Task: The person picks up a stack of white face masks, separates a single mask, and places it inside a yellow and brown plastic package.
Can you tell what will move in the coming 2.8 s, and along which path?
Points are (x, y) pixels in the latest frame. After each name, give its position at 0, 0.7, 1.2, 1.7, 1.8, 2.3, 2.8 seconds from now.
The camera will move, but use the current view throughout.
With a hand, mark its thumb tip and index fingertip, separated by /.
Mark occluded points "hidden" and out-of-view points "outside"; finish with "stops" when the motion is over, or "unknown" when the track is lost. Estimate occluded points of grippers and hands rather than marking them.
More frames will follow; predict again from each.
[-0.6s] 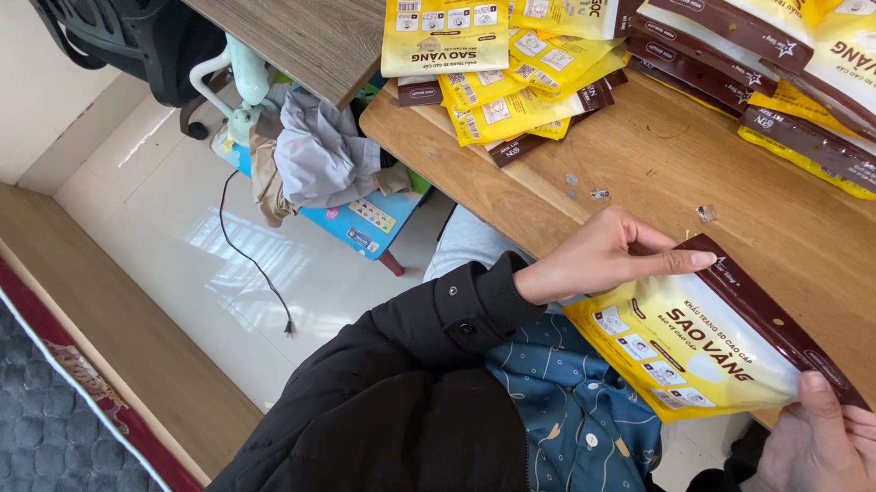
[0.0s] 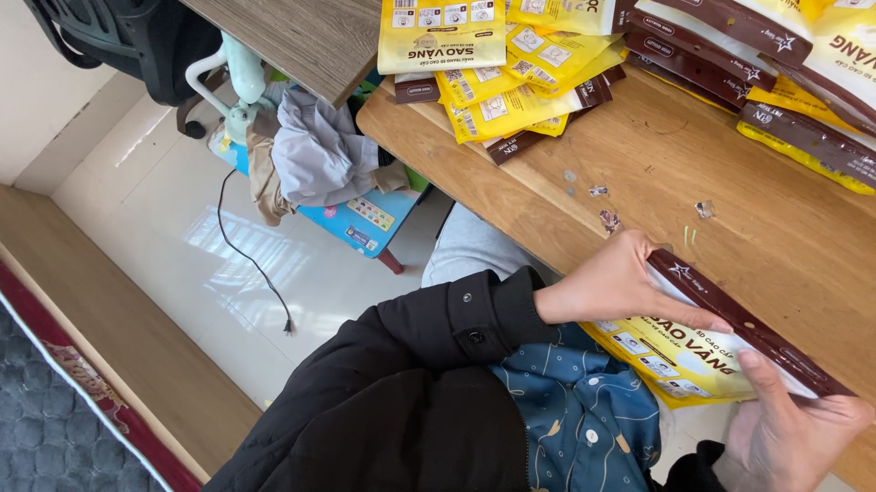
yellow and brown plastic mask package: (698, 342) (697, 359) (691, 365) hidden hidden hidden hidden
left hand: (716, 332)/(717, 303) (716, 289)/(697, 302) (695, 325)/(707, 303) unknown
right hand: (743, 347)/(781, 333) (786, 357)/(807, 413) (761, 361)/(766, 348) outside/(859, 370) outside/(858, 376) outside/(838, 382) outside

